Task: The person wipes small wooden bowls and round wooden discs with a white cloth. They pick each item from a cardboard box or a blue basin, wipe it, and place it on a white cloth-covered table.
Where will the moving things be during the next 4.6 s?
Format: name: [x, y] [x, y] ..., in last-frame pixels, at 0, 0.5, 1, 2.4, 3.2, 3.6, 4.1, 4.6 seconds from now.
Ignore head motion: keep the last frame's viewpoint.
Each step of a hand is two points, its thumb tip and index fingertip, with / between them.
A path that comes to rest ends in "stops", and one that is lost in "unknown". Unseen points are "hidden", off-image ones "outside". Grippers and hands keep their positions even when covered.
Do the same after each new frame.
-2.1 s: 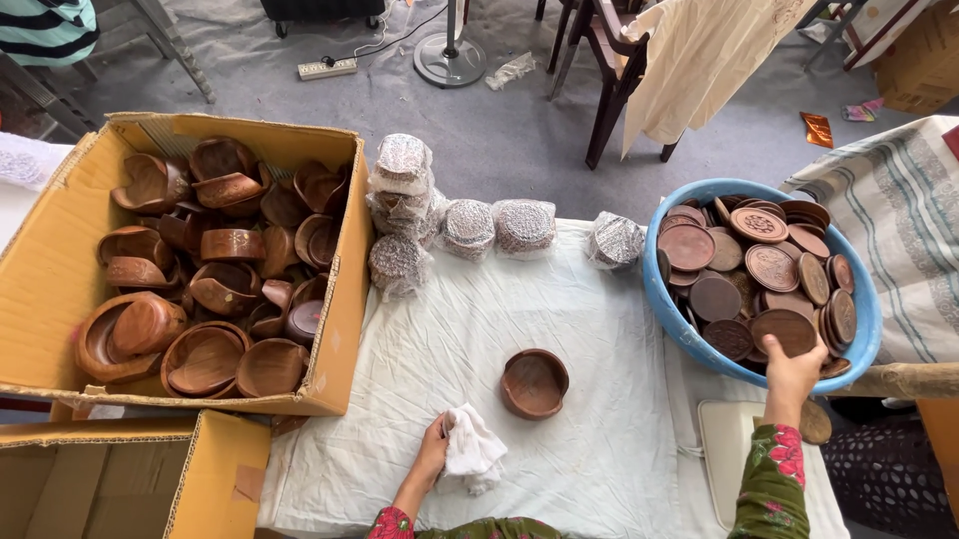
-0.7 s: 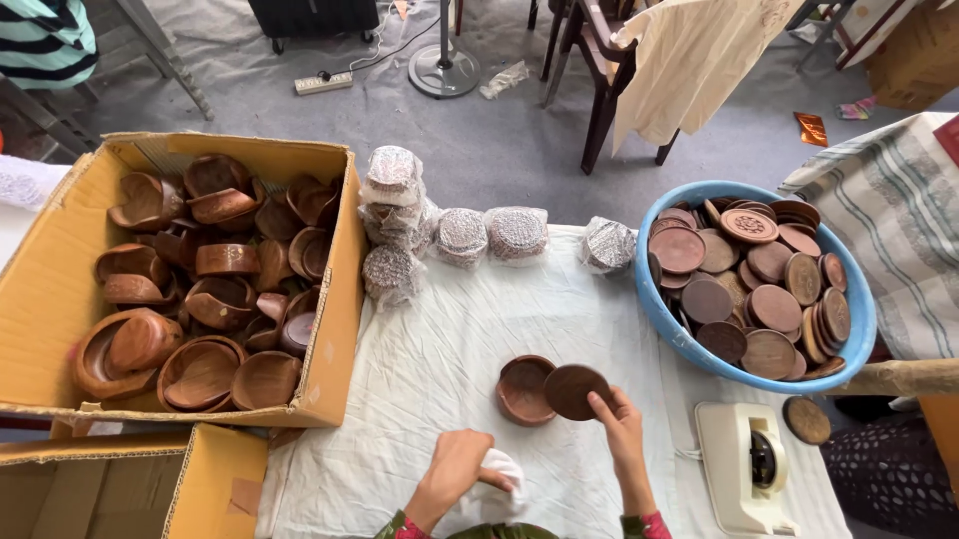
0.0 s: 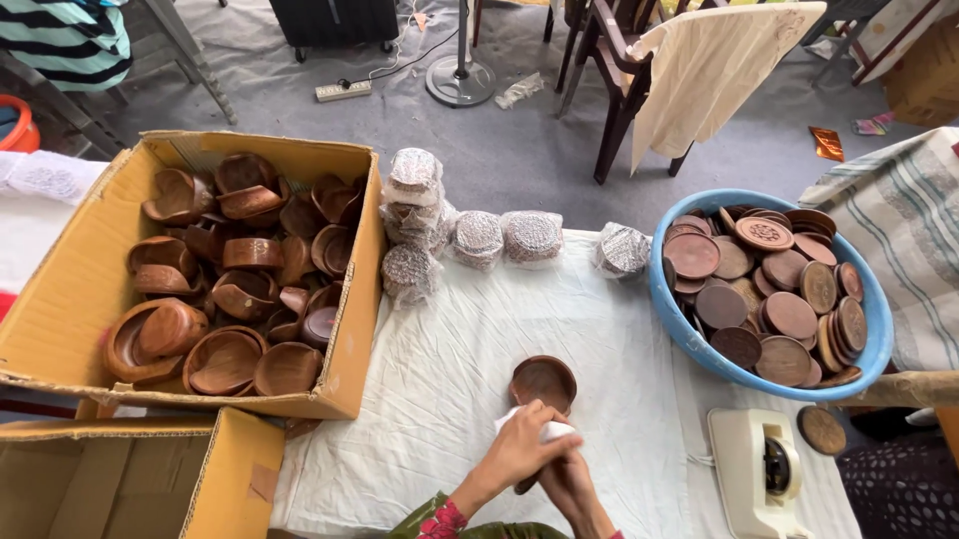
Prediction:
white cloth: [545, 428] [545, 451] [542, 448] [517, 444] [526, 425] [554, 402] [539, 403] [560, 471]
dark brown wooden disc: [529, 473] [529, 455] [547, 419] hidden hidden hidden hidden hidden
left hand: [572, 435]/[558, 424] [528, 462]/[545, 429] [532, 409]/[513, 372] [511, 411]/[551, 400] [531, 415]/[559, 401] [526, 397]/[564, 390] [520, 389]/[561, 383] [552, 413]/[538, 372]
right hand: [556, 437]/[542, 424] [532, 483]/[558, 419] [547, 434]/[540, 423] [526, 434]/[523, 394] [526, 430]/[543, 380] [553, 414]/[565, 372] [541, 416]/[558, 376] [565, 407]/[536, 397]

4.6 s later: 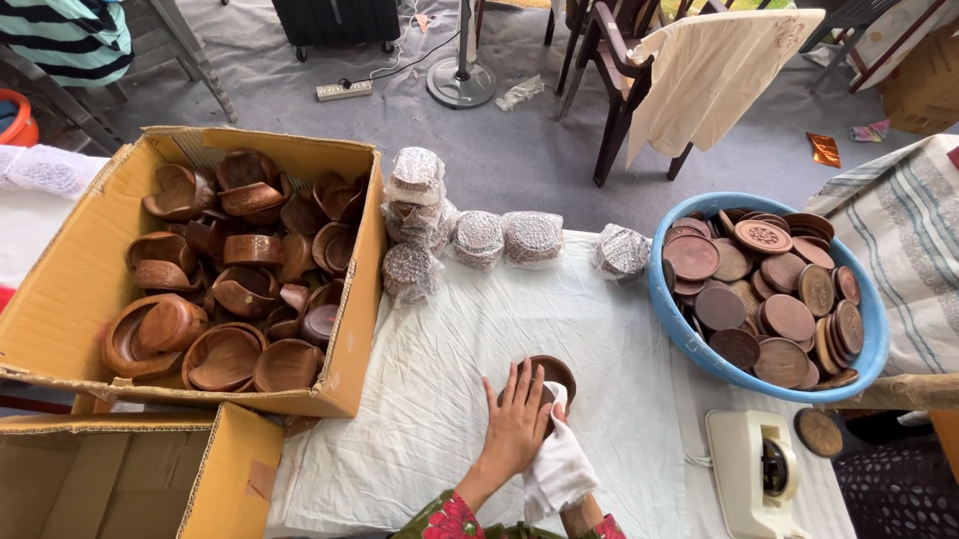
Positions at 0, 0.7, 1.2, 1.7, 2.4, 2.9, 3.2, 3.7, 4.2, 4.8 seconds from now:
white cloth: [557, 464] [553, 390] [555, 390] [564, 471] [594, 454] [637, 475] [627, 470] [532, 479] [515, 481] [517, 480]
dark brown wooden disc: hidden hidden hidden hidden [550, 444] [536, 388] stops
blue-handled scissors: hidden hidden hidden hidden hidden hidden [558, 315] [558, 315] [554, 318] [650, 361]
left hand: [551, 406]/[537, 366] [528, 389]/[559, 381] [530, 383]/[565, 378] [577, 429]/[560, 375] [538, 439]/[533, 436] [522, 413]/[538, 397] [549, 431]/[540, 406] [531, 459]/[533, 447] [505, 475]/[501, 472] [507, 472]/[503, 469]
right hand: [564, 401]/[534, 390] [551, 399]/[562, 363] [559, 396]/[568, 375] [574, 416]/[555, 397] [597, 420]/[595, 420] [651, 443]/[648, 440] [636, 438]/[631, 438] [569, 408]/[564, 404] [573, 336]/[554, 302] [667, 375]/[655, 349]

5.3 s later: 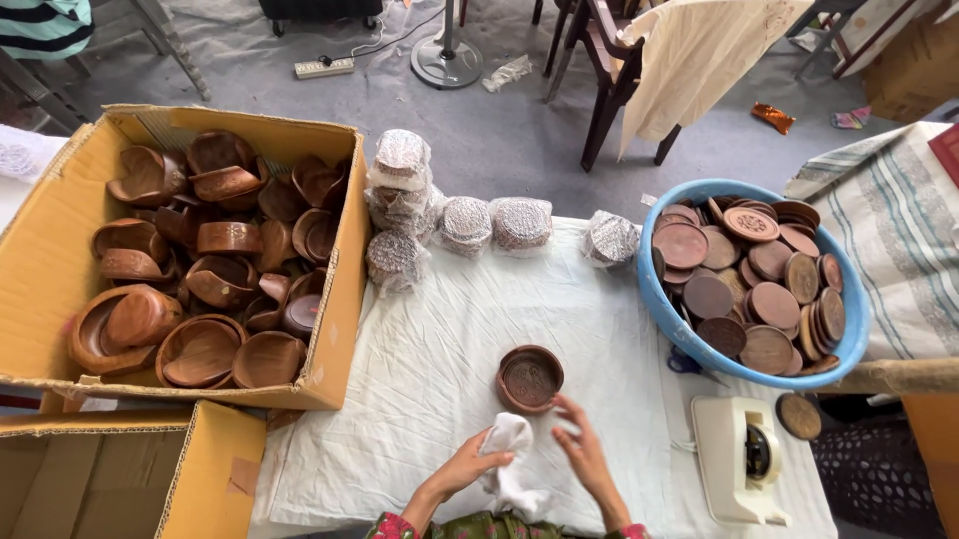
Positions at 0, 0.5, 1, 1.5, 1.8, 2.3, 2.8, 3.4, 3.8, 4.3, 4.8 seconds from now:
white cloth: [509, 457] [509, 438] [490, 424] [490, 453] [522, 395] [647, 450] [636, 480] [654, 458] [595, 415] [537, 439] [550, 434]
wooden disc with carved flower: [751, 223] [751, 223] [751, 223] [751, 223] [751, 223] [751, 223] [751, 223] [703, 345] [659, 366] [600, 395] [536, 426]
left hand: [511, 453]/[510, 433] [505, 417]/[501, 408] [474, 397]/[470, 381] [485, 446]/[484, 405] [517, 420]/[515, 400] [663, 359]/[664, 343] [743, 281]/[734, 241] [683, 325]/[681, 317] [568, 387]/[608, 388] [502, 389]/[570, 385] [528, 426]/[528, 374]
right hand: [554, 427]/[558, 398] [506, 464]/[527, 405] [511, 428]/[503, 418] [502, 455]/[502, 443] [560, 422]/[567, 405] [667, 448]/[660, 431] [661, 479]/[649, 463] [683, 457]/[671, 442] [581, 445]/[586, 404] [512, 489]/[524, 429] [547, 450]/[534, 426]

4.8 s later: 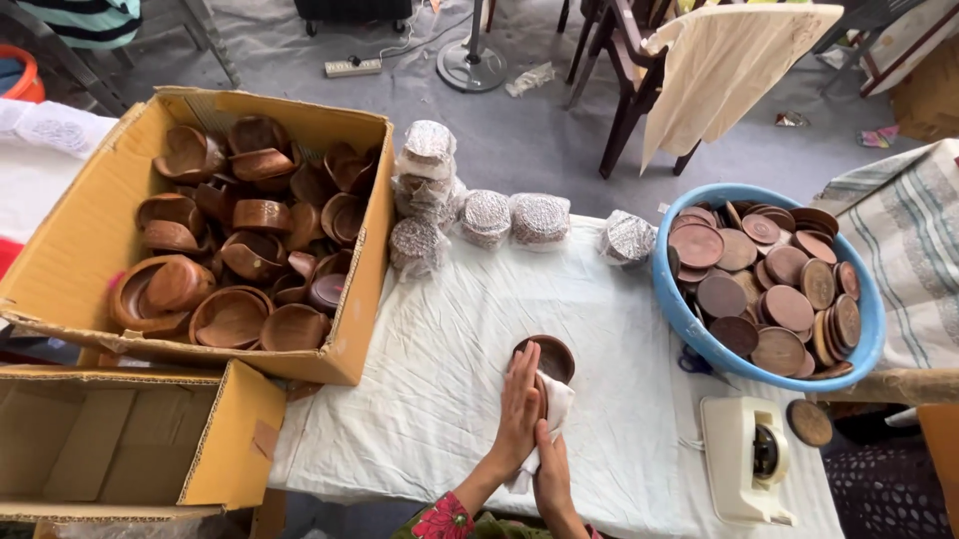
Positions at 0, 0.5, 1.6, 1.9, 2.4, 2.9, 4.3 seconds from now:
white cloth: [551, 412] [599, 418] [580, 409] [562, 420] [533, 388] [535, 383] [546, 446]
wooden disc with carved flower: [538, 398] [547, 411] [554, 404] [547, 386] [519, 376] [512, 377] [516, 432]
left hand: [530, 392]/[533, 347] [536, 400]/[540, 400] [559, 447]/[556, 366] [561, 422]/[537, 351] [504, 363]/[554, 367] [484, 356]/[533, 350] [512, 474]/[517, 401]
right hand: [549, 425]/[536, 405] [600, 411]/[595, 404] [578, 385]/[563, 383] [573, 395]/[550, 403] [523, 416]/[529, 371] [522, 410]/[532, 368] [539, 427]/[532, 421]

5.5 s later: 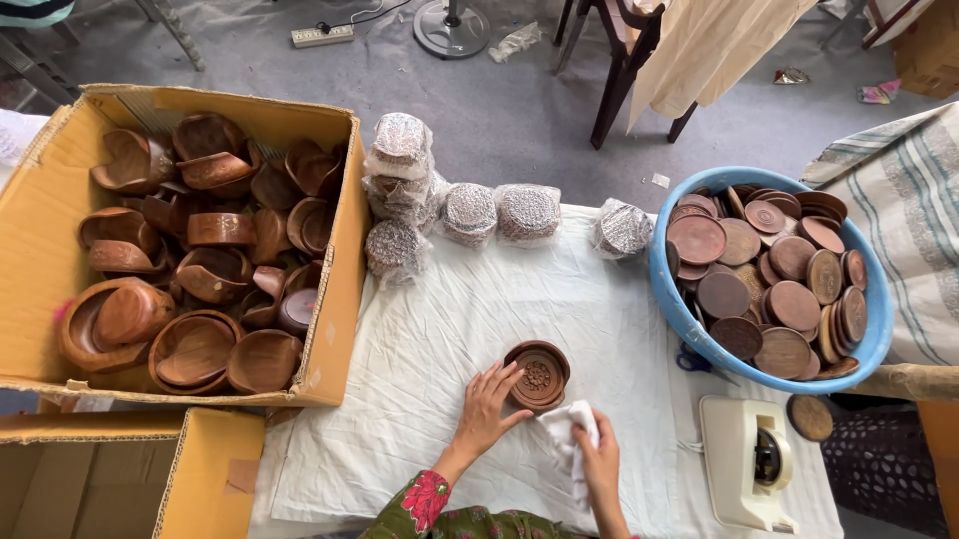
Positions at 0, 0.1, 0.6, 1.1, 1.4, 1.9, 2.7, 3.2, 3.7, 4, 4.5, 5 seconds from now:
white cloth: [569, 437] [572, 430] [628, 398] [739, 347] [708, 289] [757, 290] [561, 417] [522, 424] [530, 413] [541, 402] [567, 403] [529, 416]
plain reddish wooden disc: [695, 240] [695, 240] [695, 240] [695, 240] [695, 240] [740, 261] [508, 427] [504, 412] [511, 403] [531, 408] [540, 438] [520, 426]
left hand: [533, 416]/[520, 368] [529, 416]/[517, 370] [510, 417]/[498, 372] [510, 413]/[499, 371] [509, 411]/[501, 370] [516, 412]/[502, 371] [495, 384]/[540, 381] [502, 374]/[544, 364] [508, 359]/[553, 354] [521, 374]/[545, 363] [512, 381]/[553, 382] [503, 375]/[549, 366]
right hand: [573, 428]/[578, 410] [580, 417]/[585, 398] [637, 400]/[649, 379] [746, 326]/[755, 316] [716, 270]/[717, 263] [759, 269]/[775, 266] [567, 408]/[559, 387] [512, 445]/[514, 397] [515, 435]/[526, 385] [544, 413]/[538, 384] [567, 407]/[568, 389] [532, 430]/[530, 384]

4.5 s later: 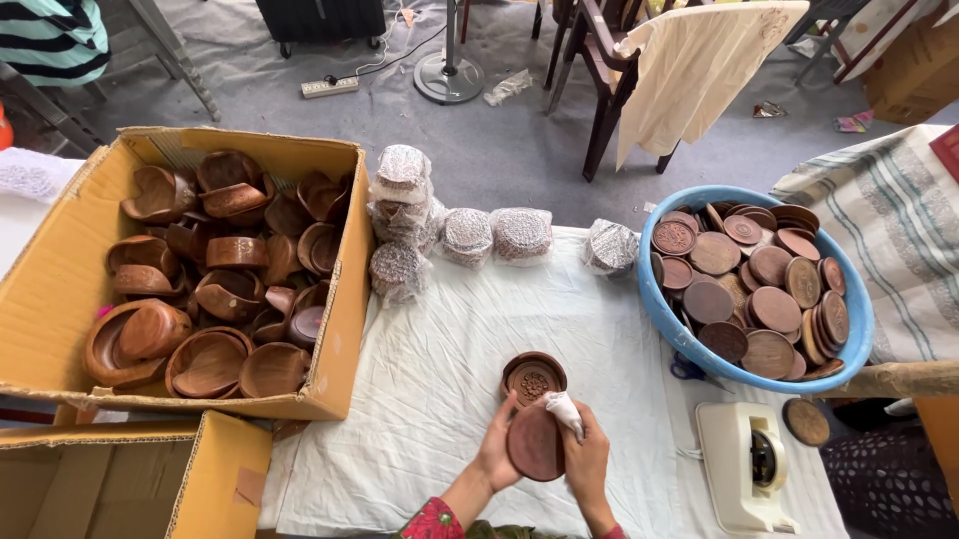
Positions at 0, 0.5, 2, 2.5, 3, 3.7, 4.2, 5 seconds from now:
white cloth: [563, 412] [525, 420] [567, 403] [527, 413] [518, 422] [535, 415] [572, 395] [616, 454]
plain reddish wooden disc: [536, 443] [516, 431] [534, 414] [518, 395] [516, 390] hidden hidden [530, 386]
left hand: [509, 390]/[549, 391] [500, 384]/[544, 376] [519, 380]/[520, 358] [486, 371]/[535, 361] [485, 367]/[528, 355] [521, 371]/[548, 357] [578, 429]/[571, 390] [512, 383]/[510, 375]
right hand: [564, 415]/[564, 398] [528, 433]/[525, 390] [567, 398]/[567, 385] [522, 436]/[522, 403] [512, 447]/[512, 411] [528, 437]/[546, 389] [589, 407]/[589, 382] [641, 437]/[623, 436]

